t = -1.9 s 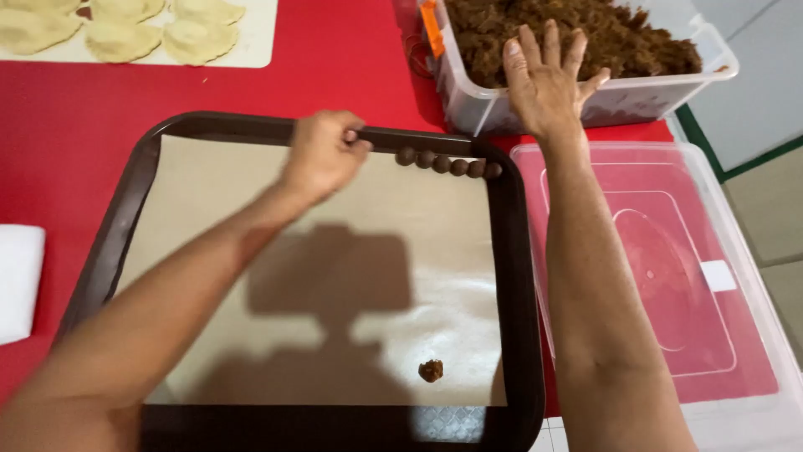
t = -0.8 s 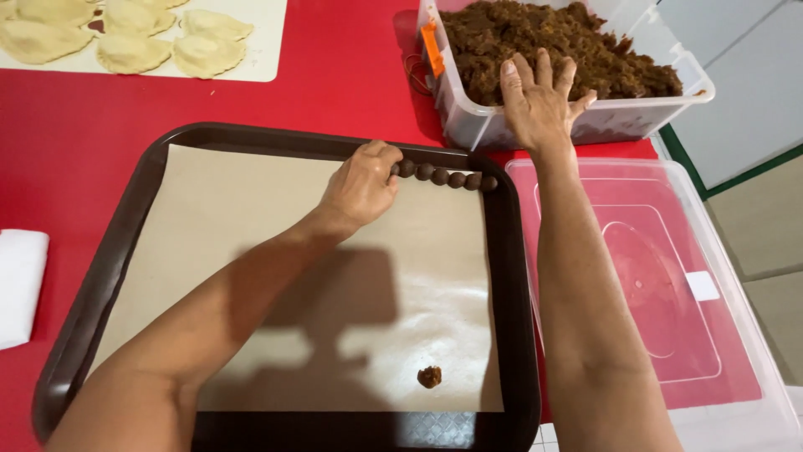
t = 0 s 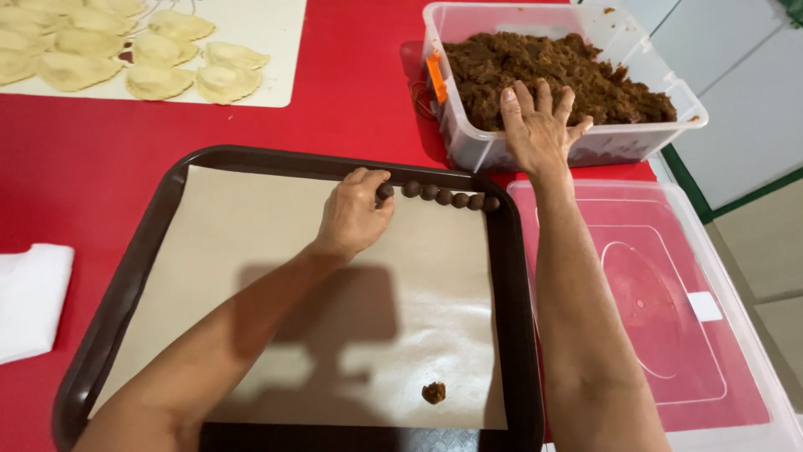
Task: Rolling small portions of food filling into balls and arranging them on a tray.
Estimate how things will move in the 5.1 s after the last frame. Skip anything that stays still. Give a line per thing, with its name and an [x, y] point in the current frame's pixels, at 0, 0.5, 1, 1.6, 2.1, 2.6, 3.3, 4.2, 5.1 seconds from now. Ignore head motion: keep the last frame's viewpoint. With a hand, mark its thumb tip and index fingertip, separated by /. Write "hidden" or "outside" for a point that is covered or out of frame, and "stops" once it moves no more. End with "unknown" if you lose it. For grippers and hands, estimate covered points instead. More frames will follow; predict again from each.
brown filling ball: [384, 191] [327, 260] [331, 281] [336, 300] [337, 300] [336, 300] [336, 299] [315, 306] [275, 336]
left hand: [388, 200]/[386, 173] [298, 215]/[353, 212] [285, 252]/[348, 250] [297, 269]/[355, 271] [302, 270]/[348, 273] [300, 269]/[347, 274] [299, 270]/[351, 273] [268, 278]/[330, 270] [269, 292]/[274, 306]
right hand: [510, 93]/[517, 82] [488, 109]/[493, 95] [516, 117]/[504, 110] [511, 117]/[510, 110] [528, 121]/[524, 116] [531, 121]/[539, 117] [541, 122]/[535, 129] [340, 310]/[317, 292] [240, 296]/[218, 216]

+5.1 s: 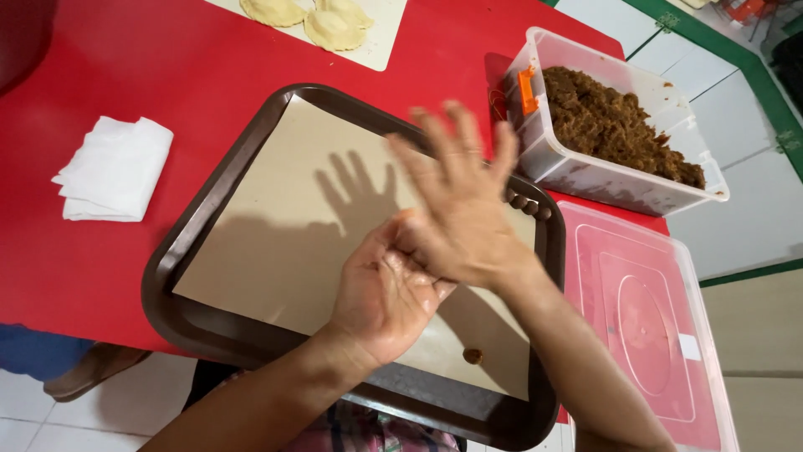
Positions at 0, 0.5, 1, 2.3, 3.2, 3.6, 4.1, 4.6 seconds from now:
brown filling ball: [390, 260] [370, 269] [352, 255] hidden hidden hidden [364, 290] hidden
left hand: [403, 219]/[411, 231] [359, 208]/[405, 205] [337, 193]/[382, 174] [377, 197]/[423, 183] [369, 218]/[439, 210] [365, 212]/[412, 193] [345, 211]/[366, 232] [339, 262]/[364, 191]
right hand: [401, 210]/[391, 139] [450, 195]/[413, 106] [377, 267]/[374, 219] [305, 356]/[275, 222] [361, 271]/[299, 169] [317, 341]/[274, 224] [361, 259]/[342, 160] [346, 276]/[305, 185]

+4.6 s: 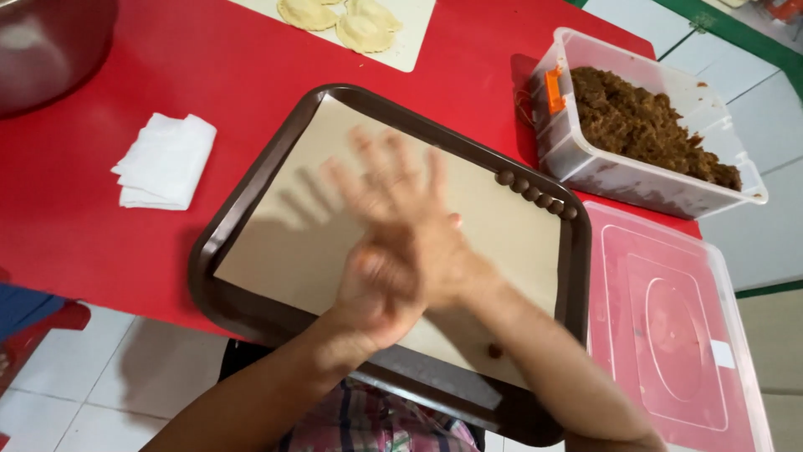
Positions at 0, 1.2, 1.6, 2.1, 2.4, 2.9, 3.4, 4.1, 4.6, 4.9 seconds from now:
brown filling ball: hidden [444, 244] [460, 186] [499, 170] [498, 173] [501, 176] hidden hidden hidden hidden
brown filling ball: [504, 178] [504, 178] [504, 178] [504, 178] [504, 178] [504, 178] [504, 178] [508, 193] [520, 187] [566, 199]
left hand: [372, 250]/[396, 185] [409, 204]/[443, 235] [468, 194]/[468, 185] [486, 192]/[499, 159] [488, 189]/[499, 164] [495, 190]/[505, 173] [498, 196]/[505, 177] [500, 207]/[508, 180] [514, 199]/[516, 181] [554, 212]/[572, 185]
right hand: [377, 265]/[341, 177] [521, 136]/[528, 103] [582, 157]/[588, 140] [635, 196]/[643, 182] [639, 203]/[640, 191] [636, 208]/[639, 196] [653, 224]/[659, 212] [664, 241]/[668, 228] [665, 245]/[669, 232] [650, 247]/[652, 230]

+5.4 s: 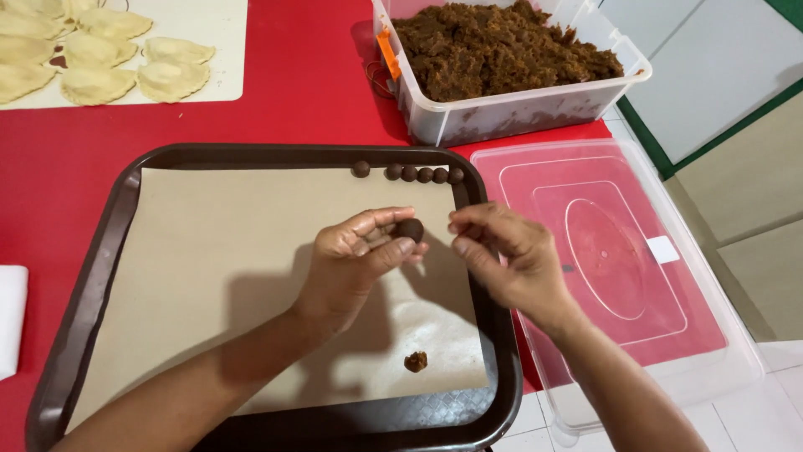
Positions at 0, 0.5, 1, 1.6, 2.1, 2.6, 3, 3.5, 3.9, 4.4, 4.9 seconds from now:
brown filling ball: [408, 231] [409, 265] [395, 272] [393, 292] [391, 300] [388, 307] [386, 309] [374, 316] [371, 312] [284, 324] [257, 329]
left hand: [411, 246]/[411, 214] [415, 282]/[414, 247] [394, 282]/[401, 251] [393, 305]/[410, 281] [383, 294]/[410, 302] [380, 283]/[404, 309] [381, 300]/[404, 297] [374, 297]/[401, 306] [370, 293]/[394, 315] [275, 287]/[299, 312] [221, 284]/[281, 258]
right hand: [456, 242]/[452, 220] [417, 280]/[411, 263] [399, 295]/[389, 278] [399, 302]/[390, 293] [398, 306]/[389, 301] [391, 316]/[383, 306] [381, 316]/[376, 312] [380, 320]/[370, 313] [382, 305]/[376, 305] [457, 99]/[448, 92] [392, 138]/[390, 131]

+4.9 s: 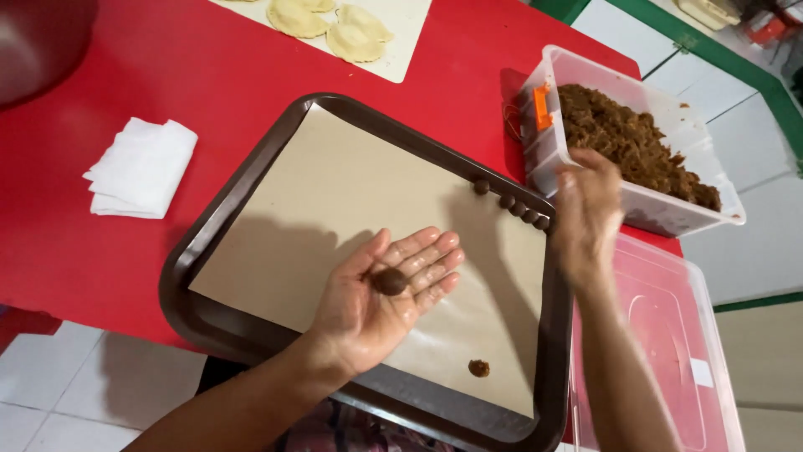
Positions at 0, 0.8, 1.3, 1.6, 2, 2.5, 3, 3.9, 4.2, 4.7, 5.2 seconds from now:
brown filling ball: [389, 281] hidden hidden hidden hidden [391, 279] [491, 227] [495, 192] stops
left hand: [388, 231]/[437, 233] [336, 248]/[386, 215] [353, 243]/[406, 219] [360, 225]/[394, 180] [313, 312]/[310, 204] [359, 238]/[412, 253] [365, 245]/[416, 258] [353, 255]/[396, 278] [353, 257]/[396, 280] [358, 266]/[394, 285] [363, 270]/[396, 286]
right hand: [562, 180]/[553, 174] [327, 353]/[296, 258] [327, 331]/[281, 226] [333, 276]/[316, 184] [351, 281]/[338, 190] [451, 255]/[441, 228] [480, 233]/[475, 219] [519, 203]/[517, 175] [511, 216]/[513, 190] [500, 227]/[501, 214] [511, 242]/[506, 223]

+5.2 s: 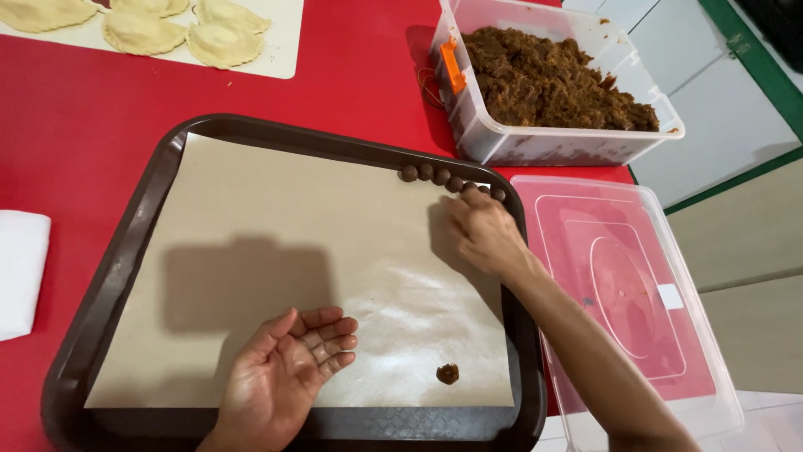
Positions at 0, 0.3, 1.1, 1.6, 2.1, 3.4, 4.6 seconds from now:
left hand: [291, 313]/[334, 317] [292, 314]/[336, 319] [291, 314]/[333, 317] [338, 329]/[353, 307] [418, 191]/[406, 153] [409, 196]/[396, 171] [282, 258]/[281, 239]
right hand: [452, 224]/[444, 203] [472, 226]/[458, 201] [504, 97]/[511, 89] [493, 101]/[498, 99] [499, 105]/[501, 106] [502, 112]/[495, 100] [498, 106]/[494, 94]

